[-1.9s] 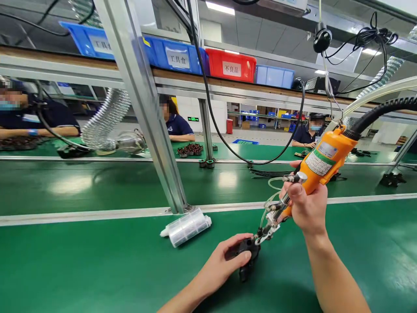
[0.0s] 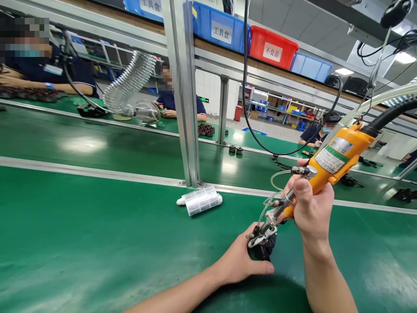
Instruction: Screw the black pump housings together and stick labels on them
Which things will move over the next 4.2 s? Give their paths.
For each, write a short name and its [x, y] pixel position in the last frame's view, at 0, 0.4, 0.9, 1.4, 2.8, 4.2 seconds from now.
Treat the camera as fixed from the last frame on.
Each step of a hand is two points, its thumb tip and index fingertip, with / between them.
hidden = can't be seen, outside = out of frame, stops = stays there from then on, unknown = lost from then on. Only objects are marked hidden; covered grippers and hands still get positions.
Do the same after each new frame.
orange electric screwdriver: [318, 175] [325, 174] [302, 181] [298, 181] [300, 174] [322, 178]
black pump housing: [261, 244] [261, 246] [262, 244] [266, 244] [265, 235] [269, 240]
left hand: [275, 272]/[272, 234] [275, 272]/[271, 235] [275, 271]/[273, 224] [269, 267]/[270, 228] [253, 240]/[255, 222] [260, 259]/[263, 235]
right hand: [295, 179]/[301, 165] [310, 176]/[308, 164] [272, 186]/[288, 177] [269, 187]/[286, 176] [271, 178]/[287, 172] [292, 183]/[302, 168]

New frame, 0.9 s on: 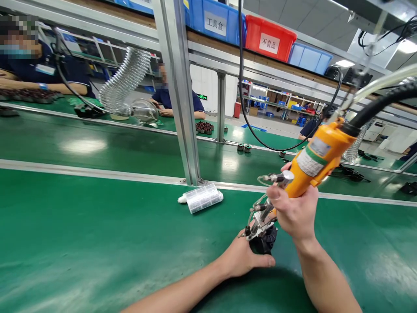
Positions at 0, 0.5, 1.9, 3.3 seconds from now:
orange electric screwdriver: [300, 177] [297, 177] [299, 170] [320, 173]
black pump housing: [263, 240] [272, 240] [273, 230] [274, 236]
left hand: [276, 264]/[274, 220] [270, 261]/[270, 223] [254, 236]/[256, 218] [262, 254]/[264, 231]
right hand: [271, 183]/[287, 173] [268, 183]/[285, 172] [269, 174]/[286, 168] [290, 179]/[300, 163]

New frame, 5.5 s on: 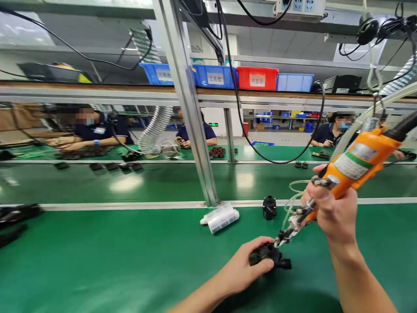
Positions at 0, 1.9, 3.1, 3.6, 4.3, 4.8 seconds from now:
orange electric screwdriver: [337, 180] [332, 180] [318, 185] [329, 179] [300, 189] [323, 184]
black pump housing: [268, 258] [278, 254] [275, 258] [271, 261] stops
left hand: [272, 266]/[274, 246] [284, 260]/[281, 243] [278, 259]/[276, 235] [268, 258]/[272, 247] [269, 259]/[274, 249] [268, 287]/[274, 246]
right hand: [307, 185]/[316, 176] [312, 189]/[313, 175] [287, 191]/[303, 179] [302, 187]/[312, 176] [271, 199]/[287, 189] [294, 191]/[308, 179]

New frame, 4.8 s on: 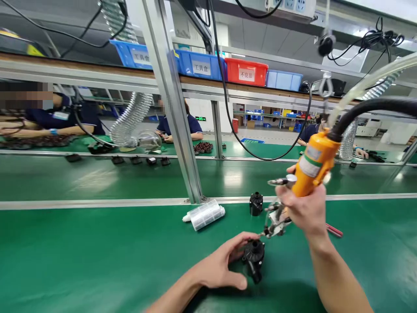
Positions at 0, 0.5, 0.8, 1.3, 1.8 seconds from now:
orange electric screwdriver: [305, 180] [304, 180] [292, 181] [267, 195] [363, 185]
black pump housing: [253, 257] [259, 258] [260, 258] [259, 259] [245, 225]
left hand: [250, 281]/[258, 241] [267, 271]/[265, 250] [266, 270]/[267, 248] [264, 269]/[266, 245] [242, 238]/[242, 214]
right hand: [277, 186]/[292, 175] [274, 190]/[282, 177] [259, 194]/[273, 179] [232, 215]/[254, 196] [358, 177]/[363, 165]

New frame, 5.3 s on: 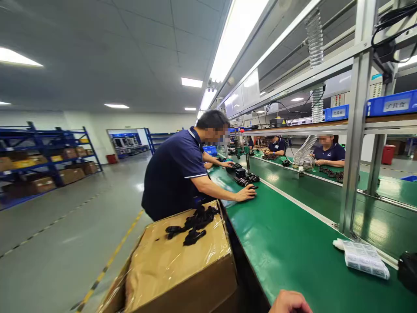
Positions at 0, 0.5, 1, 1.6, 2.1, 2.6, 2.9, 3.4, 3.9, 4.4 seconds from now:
black pump housing: hidden [272, 201] outside outside outside outside outside outside outside outside

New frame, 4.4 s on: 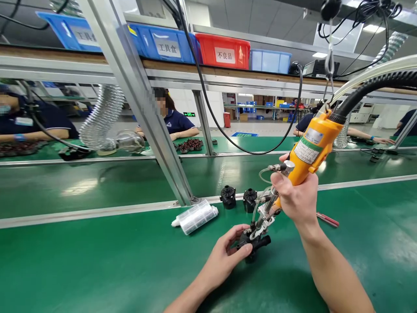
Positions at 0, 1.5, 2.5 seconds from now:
orange electric screwdriver: [300, 168] [291, 171] [315, 169]
black pump housing: [251, 245] [246, 254] [245, 251]
left hand: [250, 246]/[250, 230] [250, 251]/[245, 223] [249, 254]/[234, 240]
right hand: [271, 174]/[284, 164] [260, 179]/[276, 167] [286, 174]/[296, 163]

